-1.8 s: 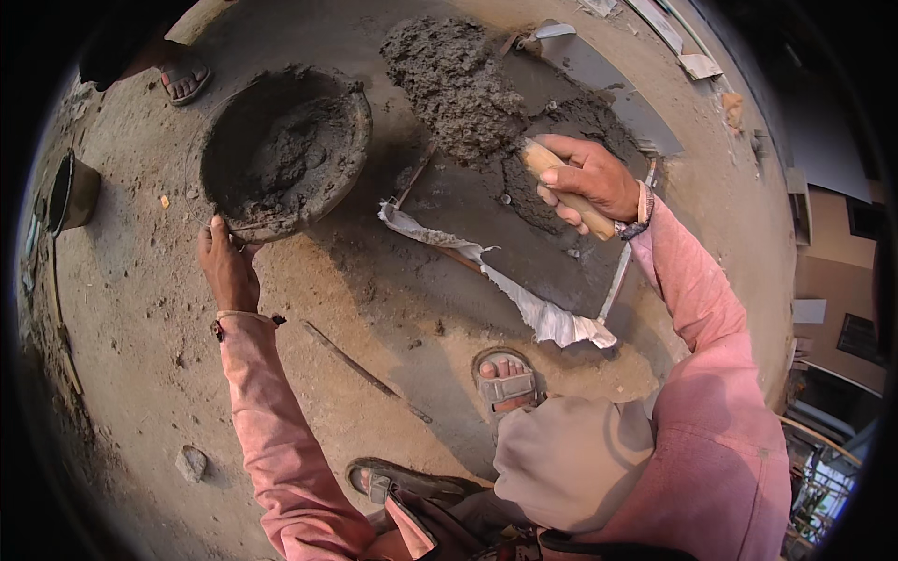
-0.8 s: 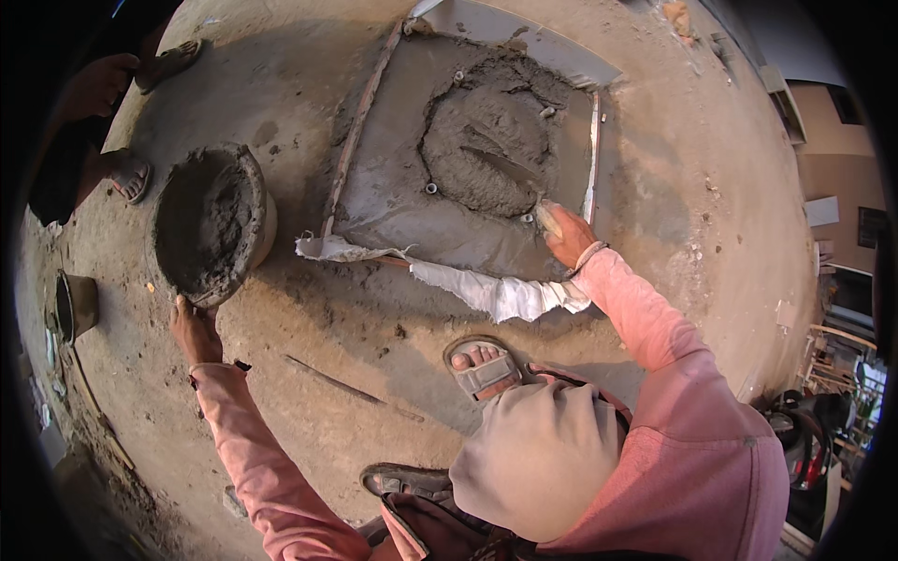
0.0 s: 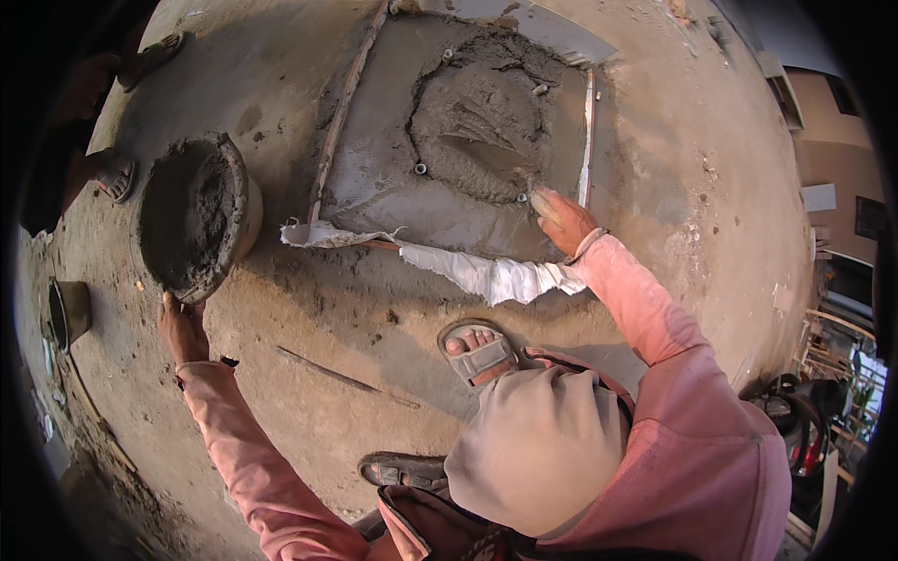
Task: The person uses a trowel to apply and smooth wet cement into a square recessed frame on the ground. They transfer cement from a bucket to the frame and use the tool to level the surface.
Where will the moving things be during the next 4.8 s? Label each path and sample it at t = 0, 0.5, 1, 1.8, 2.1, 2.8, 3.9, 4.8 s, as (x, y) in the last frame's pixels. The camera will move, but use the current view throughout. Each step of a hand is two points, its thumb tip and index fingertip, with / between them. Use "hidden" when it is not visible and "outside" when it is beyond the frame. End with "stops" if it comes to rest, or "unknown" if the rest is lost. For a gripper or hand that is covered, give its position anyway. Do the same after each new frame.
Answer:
steel trowel with wooden handle: (511, 168) (522, 164) (544, 170) (525, 189) (530, 164) (548, 141) (530, 122) (212, 139)
wide cement-caked bucket: (198, 219) (194, 219) (198, 219) (199, 214) (199, 216) (199, 216) (203, 213) (211, 196)
left hand: (167, 292)/(177, 284) (167, 293)/(177, 286) (167, 293)/(177, 287) (167, 293)/(177, 287) (166, 292)/(177, 287) (168, 293)/(177, 288) (168, 291)/(177, 285) (176, 263)/(184, 260)
right hand: (546, 219)/(544, 188) (554, 216)/(558, 192) (570, 221)/(573, 198) (554, 239)/(556, 217) (561, 211)/(562, 190) (564, 168)/(573, 162) (544, 126)/(538, 140) (277, 127)/(270, 115)

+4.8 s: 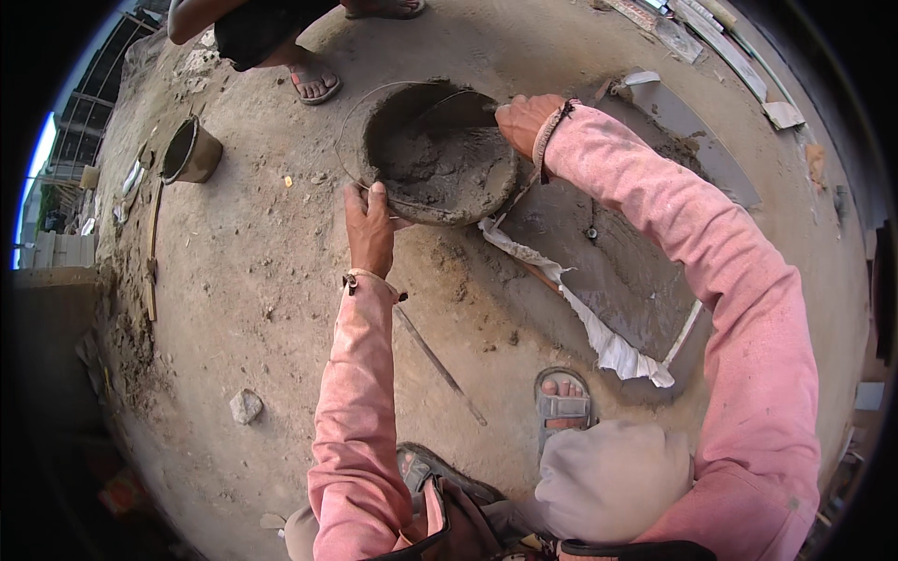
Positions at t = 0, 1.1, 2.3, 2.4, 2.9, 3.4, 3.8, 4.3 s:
steel trowel with wooden handle: (470, 111) (473, 185) (644, 206) (639, 214) (636, 222) (646, 233) (662, 221) (685, 202)
wide cement-caked bucket: (443, 153) (455, 156) (404, 158) (402, 161) (407, 158) stops
left hand: (380, 182)/(384, 184) (397, 170)/(391, 167) (342, 198)/(350, 197) (340, 199)/(349, 198) (331, 162)/(308, 162) (348, 147)/(320, 154) (350, 149)/(324, 154) (357, 146)/(331, 155)
right hand: (529, 139)/(525, 126) (501, 201)/(516, 208) (658, 254)/(661, 239) (656, 259)/(659, 245) (649, 276)/(651, 262) (657, 281)/(662, 264) (680, 247)/(683, 245) (696, 225)/(700, 222)

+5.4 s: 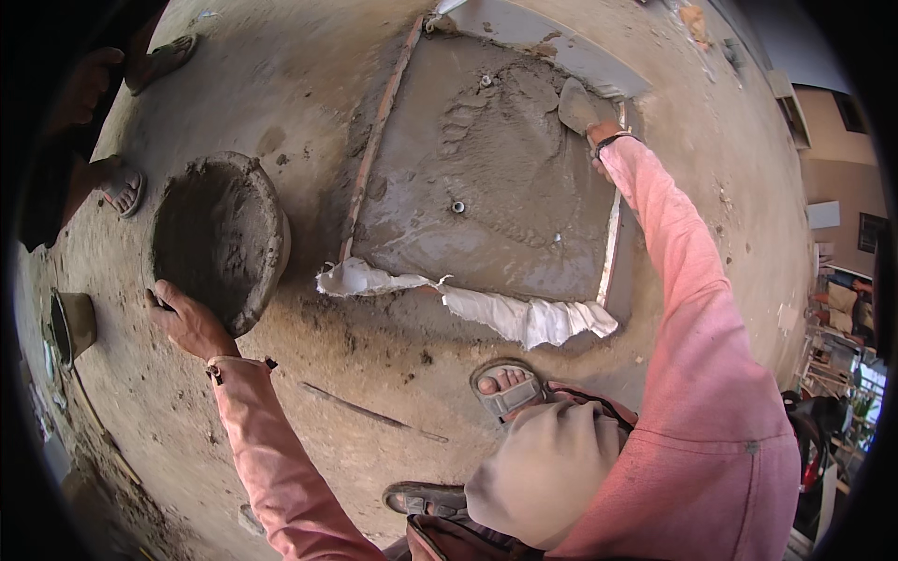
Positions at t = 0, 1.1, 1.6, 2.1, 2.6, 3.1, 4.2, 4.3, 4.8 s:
steel trowel with wooden handle: (582, 115) (555, 121) (580, 151) (561, 148) (615, 136) (597, 166) (567, 138) (575, 140) (572, 123)
right hand: (589, 123)/(592, 137) (562, 137)/(574, 142) (594, 157)/(588, 168) (575, 146)/(573, 161) (627, 147)/(634, 162) (607, 182)/(601, 186) (577, 155)/(574, 159) (585, 157)/(582, 160) (577, 126)/(569, 136)

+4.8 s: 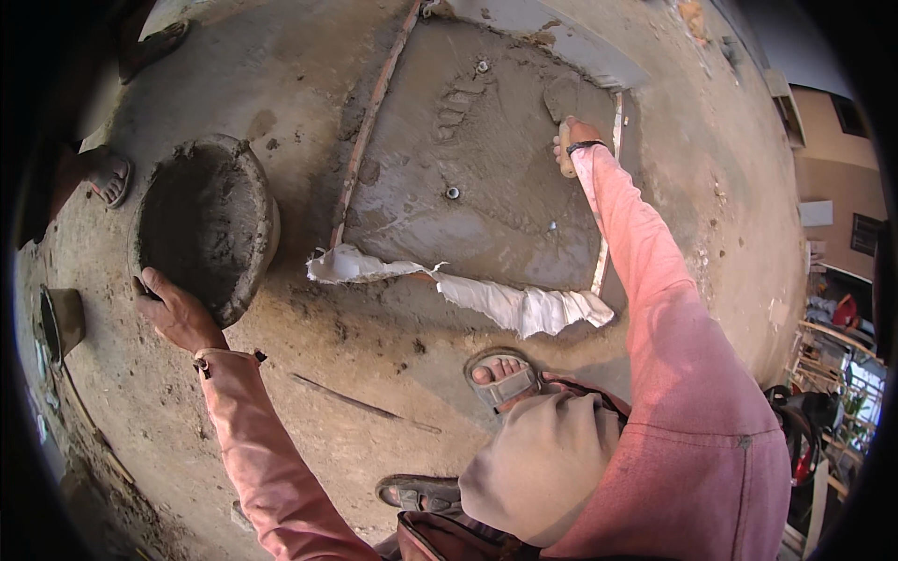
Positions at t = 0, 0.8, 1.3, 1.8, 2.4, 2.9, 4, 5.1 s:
steel trowel with wooden handle: (563, 112) (546, 124) (504, 137) (504, 100) (531, 109) (465, 126) (466, 86) (549, 106)
right hand: (568, 115)/(560, 125) (557, 131)/(549, 137) (537, 155)/(535, 152) (522, 119)/(518, 123) (539, 119)/(532, 127) (496, 142)/(498, 146) (479, 98)/(484, 106) (556, 117)/(562, 126)

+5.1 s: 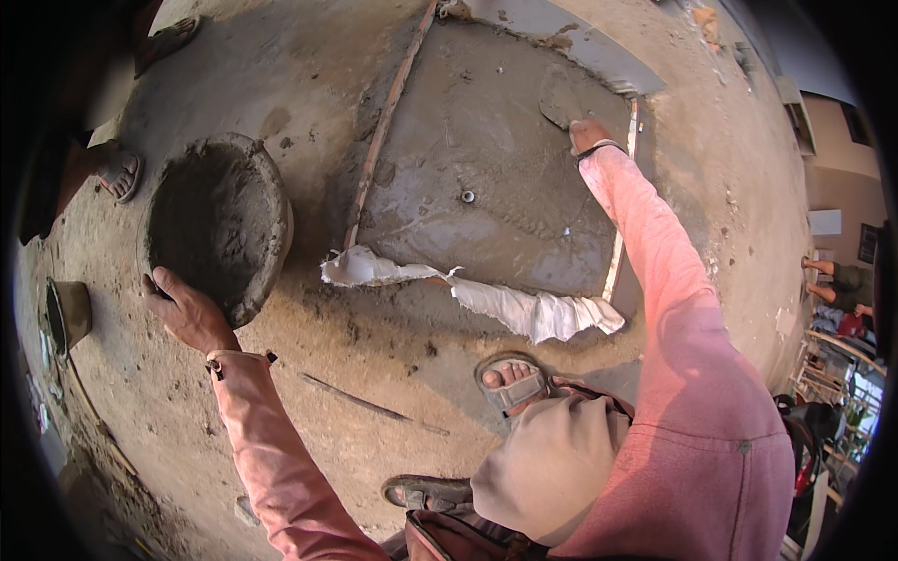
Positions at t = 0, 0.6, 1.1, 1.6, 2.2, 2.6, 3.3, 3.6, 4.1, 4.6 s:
steel trowel with wooden handle: (564, 109) (487, 148) (491, 191) (500, 179) (493, 187) (481, 203) (464, 224) (464, 204) (445, 200) (441, 225)
right hand: (571, 121)/(577, 130) (519, 163)/(514, 164) (533, 196)/(530, 200) (535, 207)/(532, 202) (527, 209)/(526, 205) (512, 222)/(508, 229) (506, 244)/(500, 234) (498, 221)/(497, 223) (479, 211)/(480, 217) (486, 223)/(480, 217)

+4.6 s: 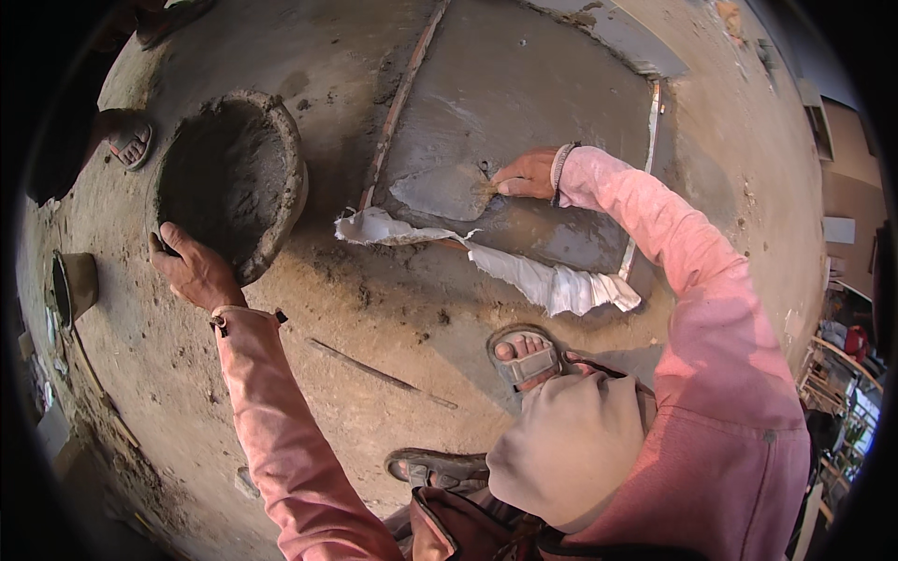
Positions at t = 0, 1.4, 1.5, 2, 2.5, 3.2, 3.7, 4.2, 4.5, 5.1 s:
steel trowel with wooden handle: (460, 192) (547, 181) (559, 176) (535, 182) (521, 190) (596, 142) (589, 188) (601, 213) (642, 194) (552, 188)
left hand: (165, 223)/(156, 236) (164, 224)/(156, 236) (163, 226)/(155, 238) (165, 223)/(156, 237) (167, 220)/(157, 233) (164, 229)/(155, 240) (157, 234)/(156, 240) (157, 272)/(157, 271) (173, 270)/(169, 265) (236, 334)/(229, 332)
right hand: (507, 192)/(500, 187) (589, 209)/(589, 197) (608, 207)/(609, 193) (577, 203)/(574, 201) (570, 195)/(566, 187) (628, 157)/(627, 159) (625, 182)/(625, 177) (635, 223)/(633, 223) (667, 227)/(674, 216) (587, 214)/(591, 202)

